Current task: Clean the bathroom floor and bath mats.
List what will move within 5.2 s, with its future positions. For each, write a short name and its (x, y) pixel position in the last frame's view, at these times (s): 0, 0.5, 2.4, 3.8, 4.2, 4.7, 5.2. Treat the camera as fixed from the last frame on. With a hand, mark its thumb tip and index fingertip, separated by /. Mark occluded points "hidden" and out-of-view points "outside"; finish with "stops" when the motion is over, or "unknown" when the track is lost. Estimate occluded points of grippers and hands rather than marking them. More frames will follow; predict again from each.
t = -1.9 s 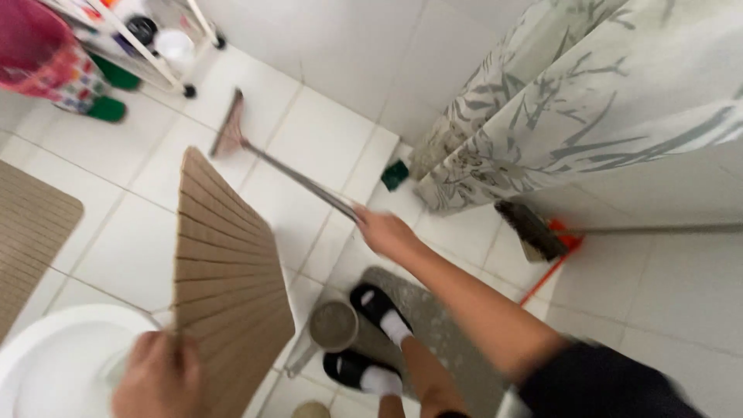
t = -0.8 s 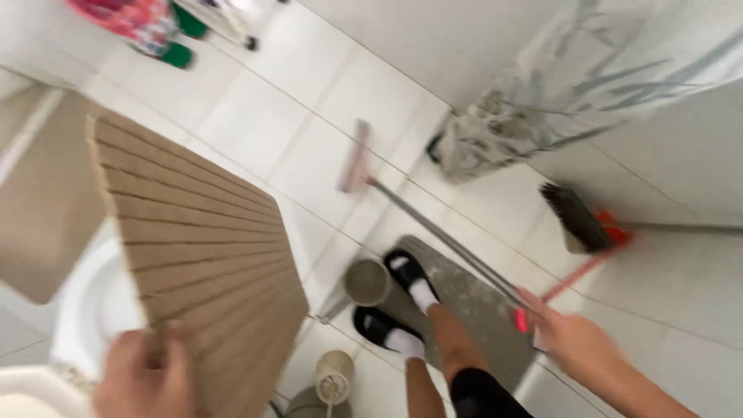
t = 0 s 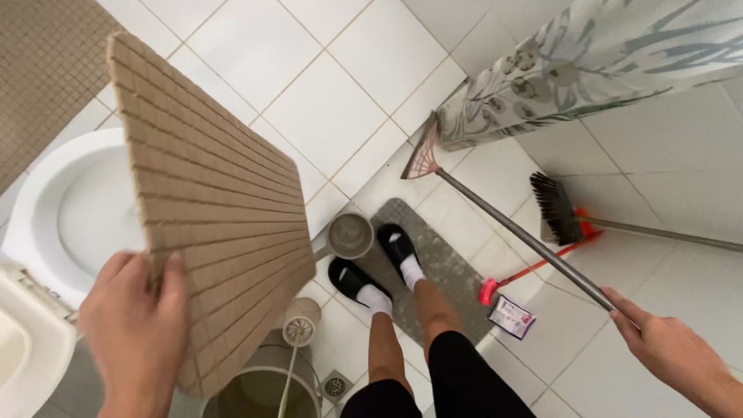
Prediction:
beige grid bath mat: (215, 215) (221, 266) (156, 381) hidden hidden hidden hidden
pink and gray floor squeegee: (528, 238) (387, 204) (418, 201) (322, 302) (320, 325) (324, 327) (440, 212)
left hand: (170, 266)/(156, 297) (177, 337)/(169, 346) (68, 398)/(83, 384) unknown
right hand: (610, 321)/(609, 292) (460, 247)/(448, 224) (537, 209)/(470, 189) (367, 310)/(373, 305) (389, 357)/(349, 322) (374, 343)/(351, 310) (532, 220)/(474, 203)

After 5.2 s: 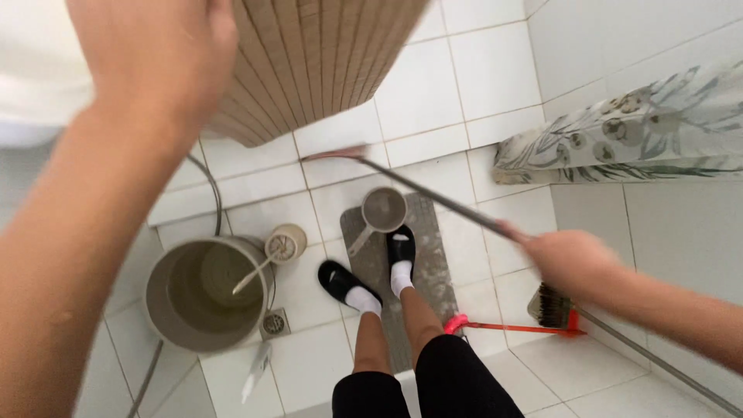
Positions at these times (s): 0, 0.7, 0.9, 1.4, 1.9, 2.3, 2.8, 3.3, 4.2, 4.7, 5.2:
beige grid bath mat: hidden (338, 36) (370, 20) (320, 54) (303, 29) (309, 14) (456, 52) (528, 144) outside outside outside
pink and gray floor squeegee: (464, 211) (493, 227) (516, 185) (466, 82) (475, 183) (443, 68) (587, 276) (685, 313) (523, 265) stops
right hand: (538, 257)/(497, 219) (506, 259)/(492, 261) (525, 222)/(514, 218) (469, 136)/(460, 152) (486, 229)/(477, 232) (449, 121)/(446, 104) (638, 341)/(637, 321) (733, 353)/(718, 332) outside outside outside

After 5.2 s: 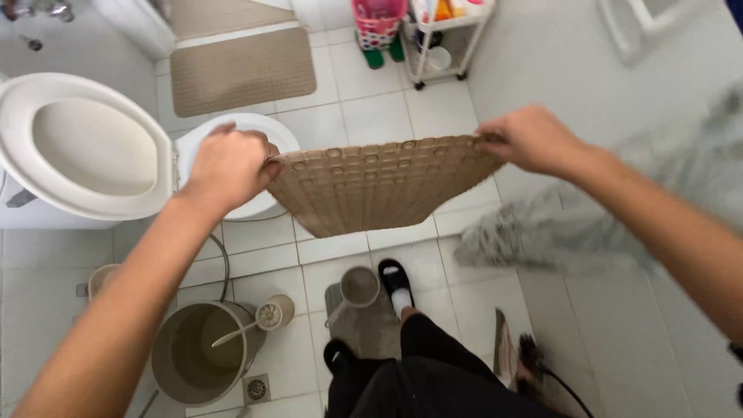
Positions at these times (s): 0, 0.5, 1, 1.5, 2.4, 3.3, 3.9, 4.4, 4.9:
beige grid bath mat: (374, 183) (360, 93) (341, 57) (349, 100) (324, 36) (343, 118) (349, 139) (352, 159) (353, 165)
left hand: (273, 171)/(272, 169) (273, 80)/(274, 84) (288, 105)/(291, 101) (324, 172)/(327, 170) (275, 47)/(274, 55) (330, 183)/(332, 177) (343, 227)/(344, 218) (335, 210)/(336, 209) (340, 224)/(340, 219)
right hand: (482, 150)/(481, 141) (433, 40)/(431, 39) (412, 69)/(417, 70) (424, 145)/(423, 142) (401, 7)/(400, 3) (421, 167)/(414, 162) (425, 200)/(406, 196) (405, 194)/(394, 185) (411, 205)/(394, 198)

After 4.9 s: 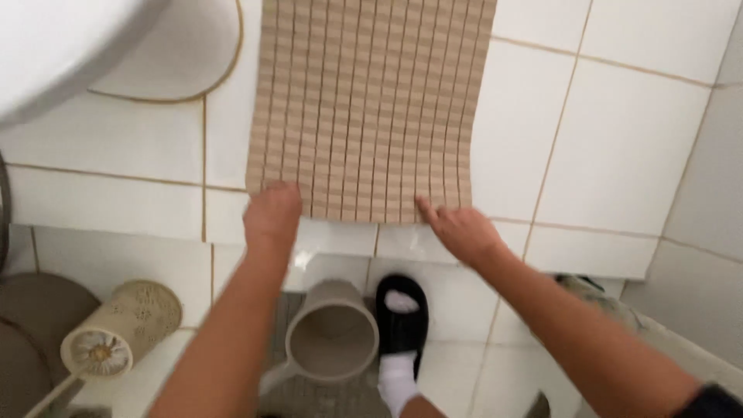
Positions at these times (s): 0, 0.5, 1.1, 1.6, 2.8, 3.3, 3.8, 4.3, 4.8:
beige grid bath mat: (369, 104) outside stops
pink and gray floor squeegee: (539, 408) (539, 408) (539, 408) (539, 408) outside outside (596, 189) outside outside
left hand: (275, 213)/(278, 197) (273, 259)/(268, 246) unknown
right hand: (451, 228)/(420, 195) (482, 244)/(477, 217) unknown

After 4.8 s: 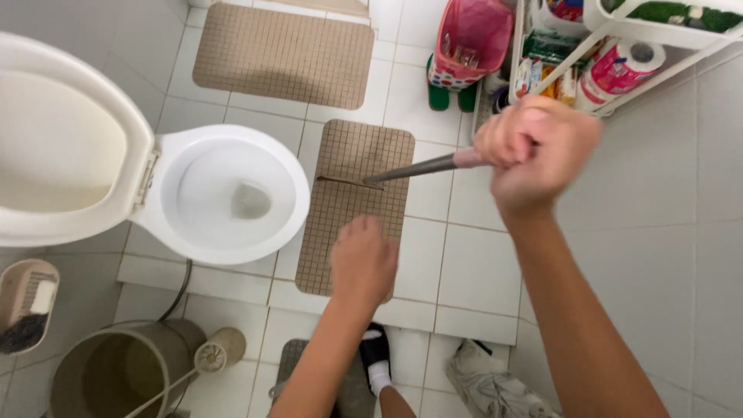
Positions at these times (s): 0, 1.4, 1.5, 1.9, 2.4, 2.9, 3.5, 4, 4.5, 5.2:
pink and gray floor squeegee: (430, 166) (440, 249) (424, 262) outside outside outside outside outside outside outside
left hand: (391, 246)/(378, 232) (340, 317)/(332, 304) (330, 338)/(323, 323) outside outside outside outside outside outside outside
right hand: (529, 119)/(515, 164) (589, 258)/(561, 290) (556, 274)/(531, 301) outside outside outside outside outside outside outside

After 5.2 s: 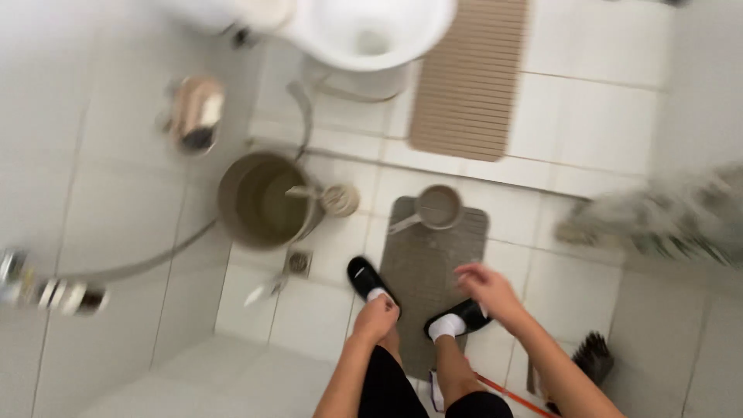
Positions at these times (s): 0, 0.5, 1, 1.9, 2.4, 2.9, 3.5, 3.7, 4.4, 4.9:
gray water dipper: (438, 208) (438, 208) (461, 195) (361, 191) (351, 187) (340, 148) (361, 168) (368, 113) (292, 208) (247, 183)
left hand: (396, 306)/(390, 304) (348, 282)/(347, 285) (410, 220)/(410, 224) (349, 196)/(361, 199) (338, 200)/(324, 177) (326, 174)/(323, 158) (317, 201)/(304, 192) (300, 201)/(300, 191) (245, 230)/(267, 230) (211, 211)/(225, 208)
right hand: (463, 284)/(457, 277) (442, 231)/(435, 237) (436, 209)/(432, 214) (398, 224)/(408, 217) (400, 185)/(399, 198) (374, 181)/(376, 186) (421, 162)/(420, 177) (411, 151)/(415, 143) (305, 212)/(309, 206) (287, 218)/(299, 218)

